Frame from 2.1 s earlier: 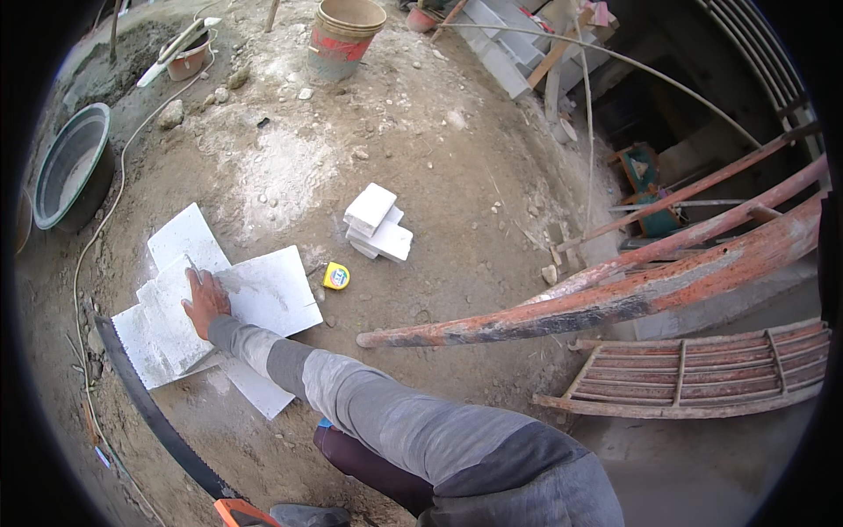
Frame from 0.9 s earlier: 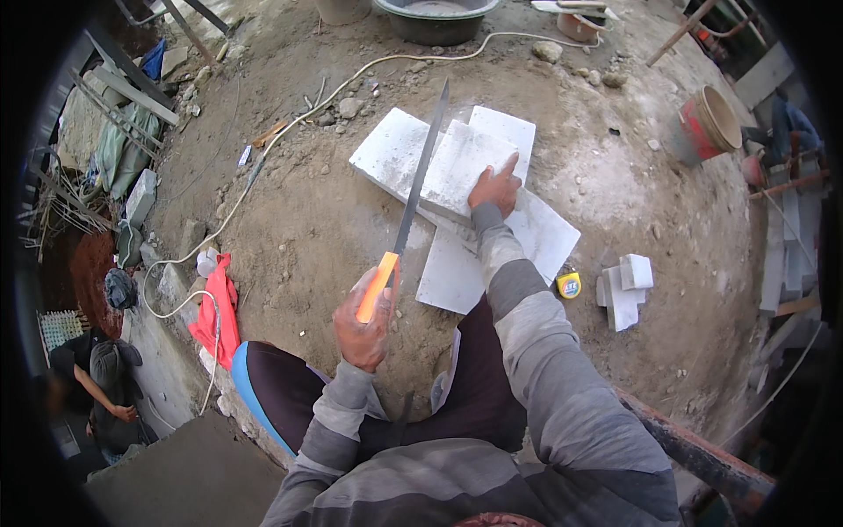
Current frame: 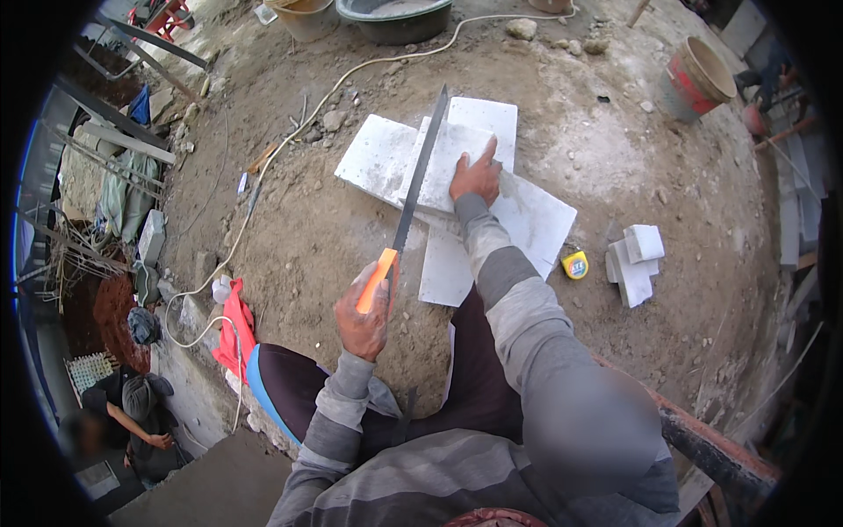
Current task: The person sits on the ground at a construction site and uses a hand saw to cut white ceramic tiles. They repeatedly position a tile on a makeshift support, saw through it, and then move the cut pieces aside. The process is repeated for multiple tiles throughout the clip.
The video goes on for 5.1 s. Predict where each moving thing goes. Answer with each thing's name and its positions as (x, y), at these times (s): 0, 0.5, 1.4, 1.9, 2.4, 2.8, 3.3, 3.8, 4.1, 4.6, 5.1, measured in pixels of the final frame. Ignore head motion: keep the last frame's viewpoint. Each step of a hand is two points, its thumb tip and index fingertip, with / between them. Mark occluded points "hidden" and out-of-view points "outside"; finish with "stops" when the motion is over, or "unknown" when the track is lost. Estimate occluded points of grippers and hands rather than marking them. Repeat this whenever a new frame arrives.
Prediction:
hand saw with orange handle: (407, 213) (408, 220) (408, 231) (409, 230) (404, 217) (403, 221) (400, 230) stops
left hand: (384, 284)/(375, 265) (391, 286)/(389, 273) (391, 298)/(390, 285) (395, 294)/(396, 282) (390, 277)/(389, 264) (399, 281)/(397, 263) (408, 293)/(405, 275) (401, 292)/(399, 274) (390, 289)/(390, 274) stops
right hand: (466, 158)/(499, 139) (468, 158)/(497, 139) (469, 158)/(500, 140) (468, 155)/(499, 138) (471, 154)/(505, 139) (465, 140)/(487, 116) (459, 136)/(472, 117) stops

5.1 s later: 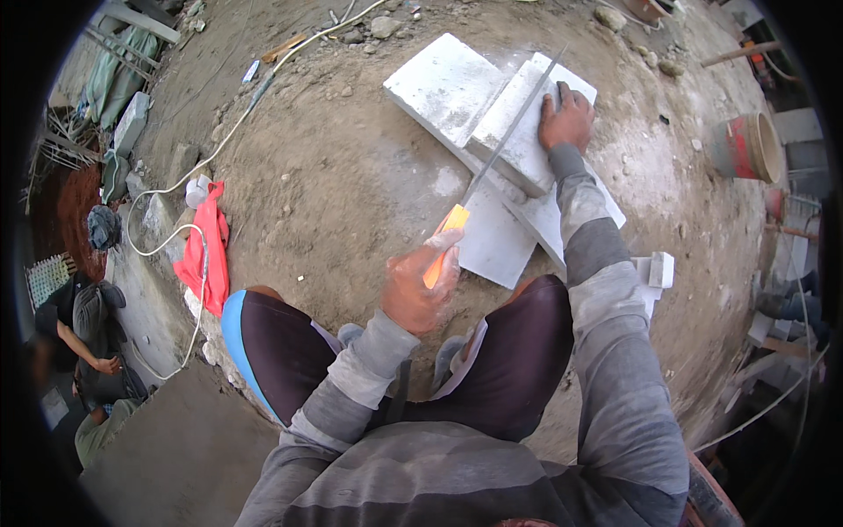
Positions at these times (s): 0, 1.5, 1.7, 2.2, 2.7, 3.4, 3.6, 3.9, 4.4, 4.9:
left hand: (451, 255)/(455, 234) (455, 244)/(462, 222) (452, 242)/(459, 223) (442, 237)/(446, 220) (436, 235)/(440, 221) (445, 233)/(450, 218) (450, 230)/(455, 213) (451, 236)/(459, 217) (462, 248)/(467, 224) (449, 237)/(458, 218)

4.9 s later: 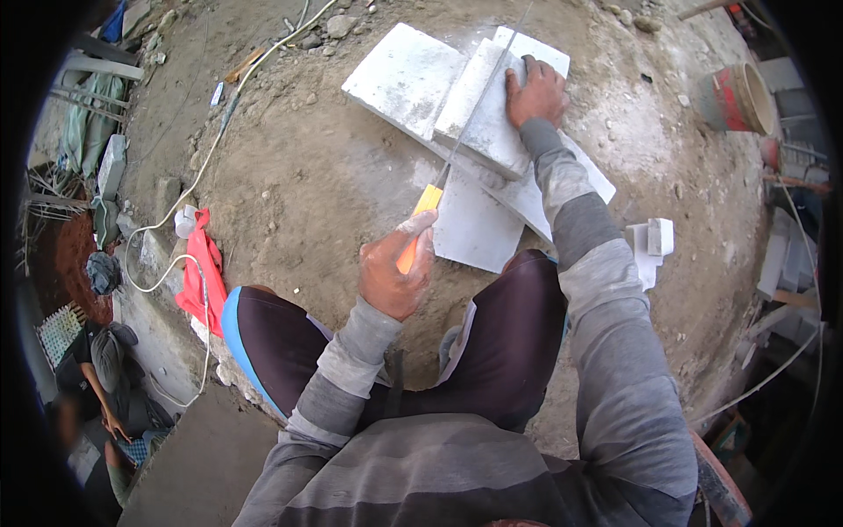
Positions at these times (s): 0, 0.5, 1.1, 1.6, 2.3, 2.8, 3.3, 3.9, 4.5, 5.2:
left hand: (422, 240)/(428, 220) (439, 255)/(422, 212) (436, 228)/(424, 197) (415, 241)/(416, 224) (413, 245)/(414, 228) (416, 255)/(420, 237) (421, 252)/(429, 234) (425, 260)/(431, 236) (427, 248)/(432, 228) (407, 238)/(404, 220)
right hand: (509, 70)/(530, 55) (514, 71)/(532, 54) (512, 72)/(524, 57) (509, 70)/(522, 55) (509, 69)/(522, 56) (508, 68)/(521, 55) (511, 68)/(525, 54) (514, 71)/(527, 58) (508, 67)/(521, 54) (498, 65)/(512, 56)

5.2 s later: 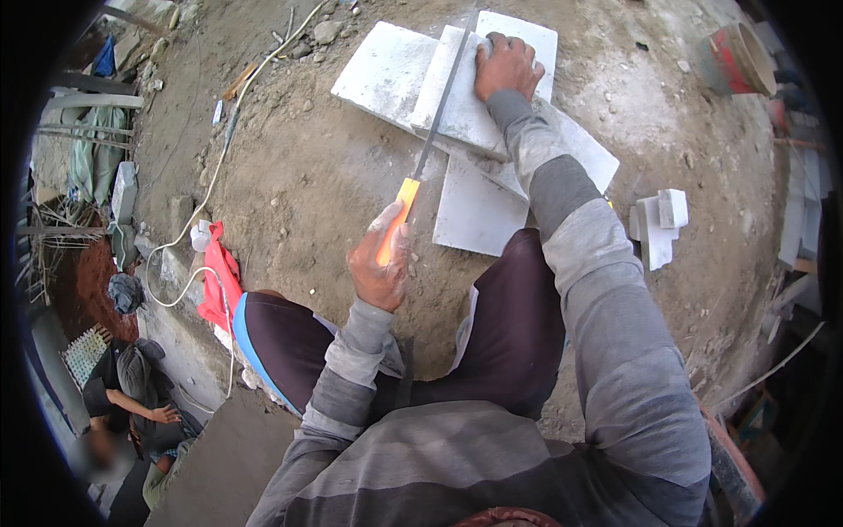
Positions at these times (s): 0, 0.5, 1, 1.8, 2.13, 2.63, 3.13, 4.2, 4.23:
hand saw with orange handle: (427, 148) (422, 169) (413, 186) (416, 181) (408, 207) (414, 169) (404, 197) (417, 144) (421, 142)
left hand: (403, 231)/(399, 213) (403, 269)/(406, 248) (398, 268)/(400, 247) (400, 261)/(402, 244) (392, 296)/(393, 278) (406, 257)/(406, 236) (386, 274)/(389, 256) (381, 226)/(382, 208) (380, 224)/(381, 206)

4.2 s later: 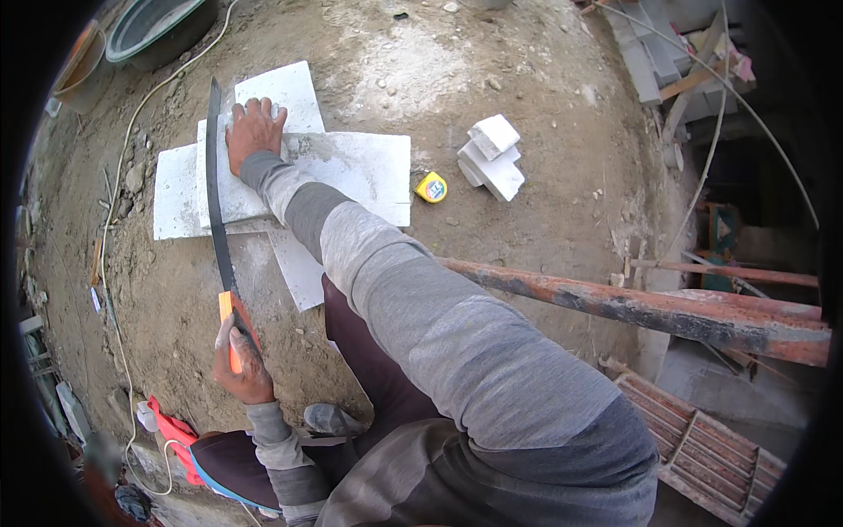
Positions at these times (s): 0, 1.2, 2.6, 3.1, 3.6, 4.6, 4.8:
hand saw with orange handle: (221, 248) (224, 258) (223, 274) (210, 274) (218, 253) (218, 296) (200, 219)
left hand: (232, 333)/(227, 318) (242, 335)/(237, 323) (248, 358)/(241, 347) (236, 354)/(231, 340) (248, 334)/(245, 324) (245, 362)/(236, 346) (224, 288)/(220, 275)

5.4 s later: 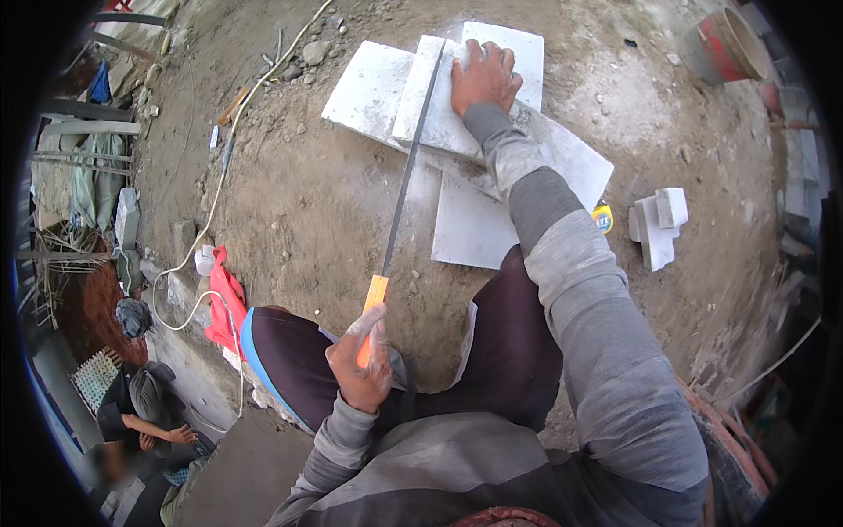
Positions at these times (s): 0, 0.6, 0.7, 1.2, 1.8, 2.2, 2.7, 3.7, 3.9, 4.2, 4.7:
hand saw with orange handle: (394, 229) (408, 168) (399, 227) (400, 216) (400, 223) (411, 149) (414, 159) (393, 226) (408, 143) (403, 145) (391, 184)
left hand: (382, 308)/(382, 292) (398, 243)/(398, 232) (387, 304)/(386, 292) (406, 299)/(404, 282) (389, 301)/(390, 287) (403, 225)/(403, 208) (413, 243)/(393, 219) (380, 307)/(371, 288) (399, 230)/(382, 209) (392, 228)/(384, 209) (373, 273)/(370, 256)

